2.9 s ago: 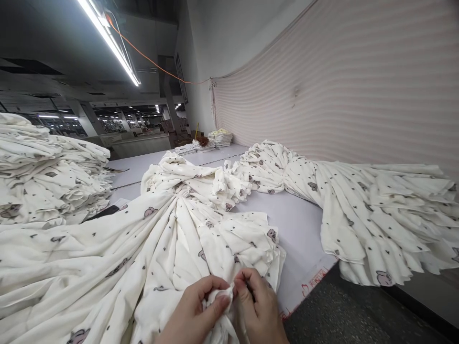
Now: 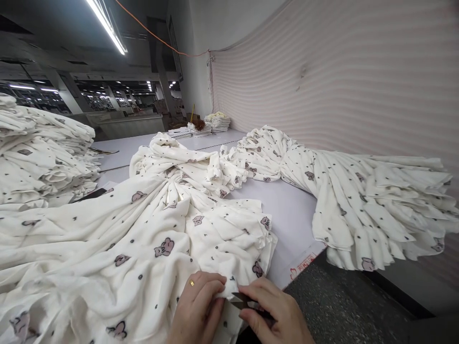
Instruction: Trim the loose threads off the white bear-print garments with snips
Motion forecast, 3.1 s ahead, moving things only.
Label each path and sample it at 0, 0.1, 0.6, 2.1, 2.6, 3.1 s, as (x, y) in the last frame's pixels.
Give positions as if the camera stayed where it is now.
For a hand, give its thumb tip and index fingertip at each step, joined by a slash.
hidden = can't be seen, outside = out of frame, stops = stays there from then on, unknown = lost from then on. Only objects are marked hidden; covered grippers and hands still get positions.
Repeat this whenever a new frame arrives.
black thread snips: (247, 303) (249, 302) (246, 283) (268, 255) (228, 271) hidden
white bear-print garment: (224, 270) (223, 272) (221, 276) hidden (173, 268) hidden
left hand: (216, 294)/(226, 294) (215, 294)/(225, 296) (219, 284)/(221, 285) unknown
right hand: (245, 305)/(236, 293) (245, 302)/(235, 296) (234, 279)/(231, 276) (255, 250)/(259, 244) (217, 272)/(213, 262) (258, 271)/(258, 265)

